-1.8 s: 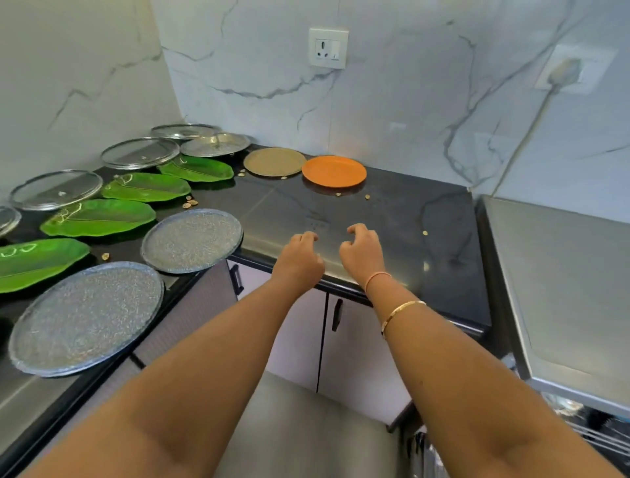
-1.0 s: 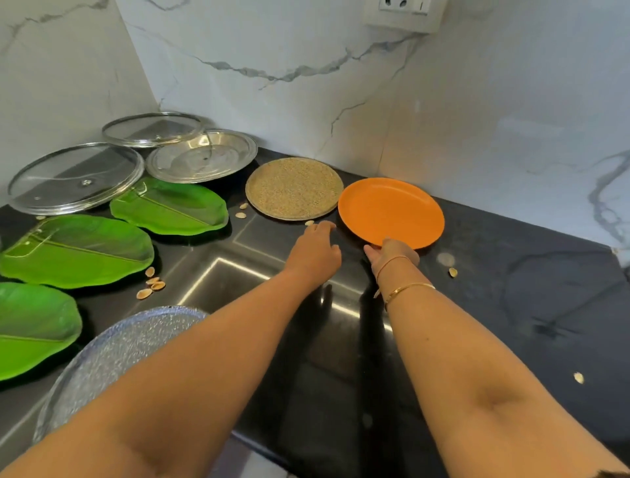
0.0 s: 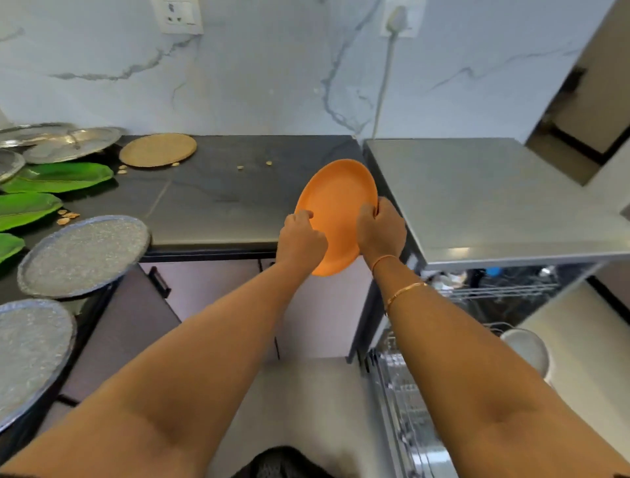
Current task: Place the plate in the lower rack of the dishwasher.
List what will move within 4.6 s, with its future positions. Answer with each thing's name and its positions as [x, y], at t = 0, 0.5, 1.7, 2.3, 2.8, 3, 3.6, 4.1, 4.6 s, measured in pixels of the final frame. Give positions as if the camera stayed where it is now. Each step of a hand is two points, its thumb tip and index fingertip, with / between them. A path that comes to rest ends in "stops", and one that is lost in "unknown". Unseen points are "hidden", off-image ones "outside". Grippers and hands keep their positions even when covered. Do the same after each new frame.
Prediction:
orange plastic plate: [337, 217] [559, 328] [536, 355] [518, 355] [521, 357] [523, 357] [527, 349] stops
left hand: [312, 231]/[309, 212] [521, 342]/[508, 320] [505, 371]/[499, 358] [501, 393]/[495, 371] [498, 395]/[495, 371] [500, 391]/[496, 367] [521, 327]/[516, 311] [398, 282]/[389, 263] [83, 355]/[43, 333]
right hand: [371, 203]/[367, 215] [596, 316]/[605, 332] [553, 354]/[548, 345] [529, 351]/[527, 347] [538, 363]/[535, 360] [532, 362]/[539, 353] [545, 317]/[538, 304] [440, 279]/[429, 264] [175, 300]/[171, 290]

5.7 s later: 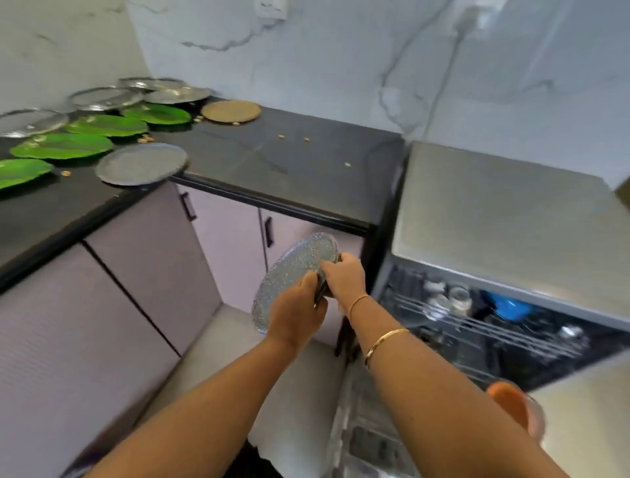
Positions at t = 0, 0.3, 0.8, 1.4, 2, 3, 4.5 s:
grey speckled plate: [293, 279] [443, 350] [511, 415] [513, 416] [503, 407] [501, 407] [511, 424]
left hand: [320, 292]/[317, 280] [466, 397]/[457, 382] [474, 417]/[477, 400] [465, 425]/[467, 403] [461, 437]/[463, 412] [456, 436]/[462, 411] [471, 426]/[472, 396]
right hand: [322, 267]/[322, 268] [456, 352]/[460, 357] [527, 413]/[528, 400] [527, 411]/[529, 405] [514, 405]/[510, 395] [512, 402]/[507, 393] [524, 430]/[526, 410]

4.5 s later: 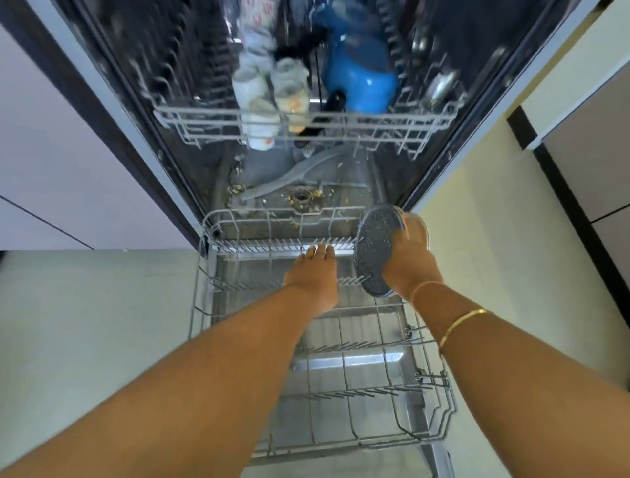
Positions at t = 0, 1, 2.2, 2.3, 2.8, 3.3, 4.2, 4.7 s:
grey speckled plate: [377, 250] hidden hidden hidden [383, 288] stops
grey speckled plate: hidden hidden hidden hidden hidden hidden [380, 245] [360, 248]

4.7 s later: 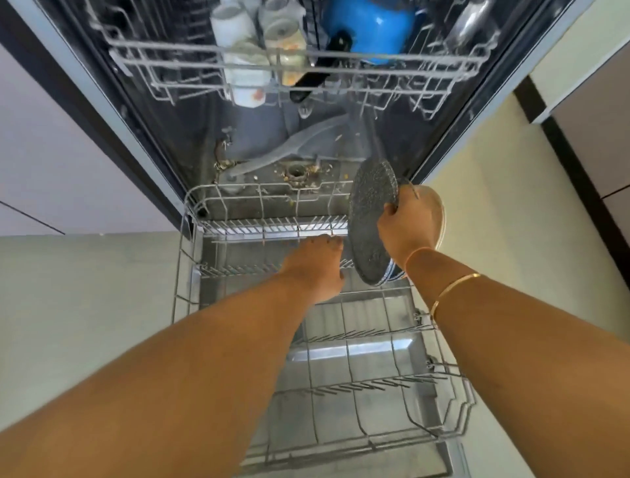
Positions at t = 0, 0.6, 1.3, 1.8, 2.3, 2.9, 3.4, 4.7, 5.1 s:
grey speckled plate: [372, 221] [385, 203] [384, 209] [375, 222] stops
left hand: [341, 265]/[339, 238] [348, 264]/[343, 236] [348, 263]/[341, 237] [355, 270]/[350, 244] [347, 268]/[341, 240] [269, 144]/[264, 95] unknown
right hand: [397, 201]/[395, 200] [406, 190]/[403, 185] [403, 197]/[398, 192] [390, 212]/[390, 206] [398, 234]/[410, 212] [344, 59]/[340, 15] unknown

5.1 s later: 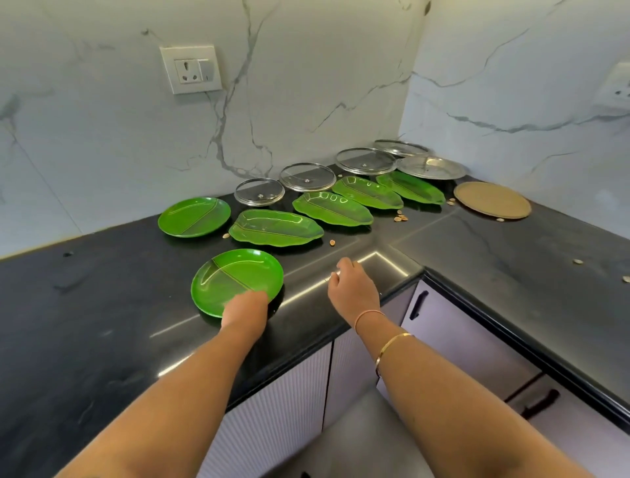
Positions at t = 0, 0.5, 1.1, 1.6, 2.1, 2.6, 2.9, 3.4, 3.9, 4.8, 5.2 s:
round green plate: [236, 282] [373, 401] outside hidden outside outside outside outside outside outside outside
left hand: [251, 305]/[256, 301] [379, 459]/[376, 446] outside unknown
right hand: [337, 271]/[340, 269] [440, 425]/[472, 422] unknown

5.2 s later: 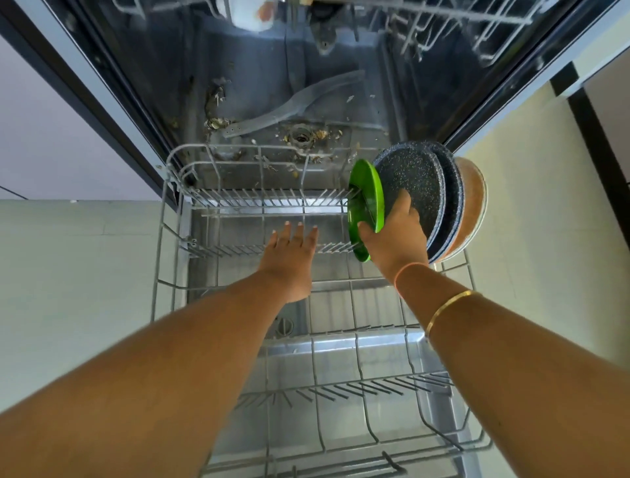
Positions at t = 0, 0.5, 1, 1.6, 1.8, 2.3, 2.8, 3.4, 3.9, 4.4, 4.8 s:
left hand: [300, 273]/[314, 217] outside unknown
right hand: [363, 222]/[402, 188] outside unknown

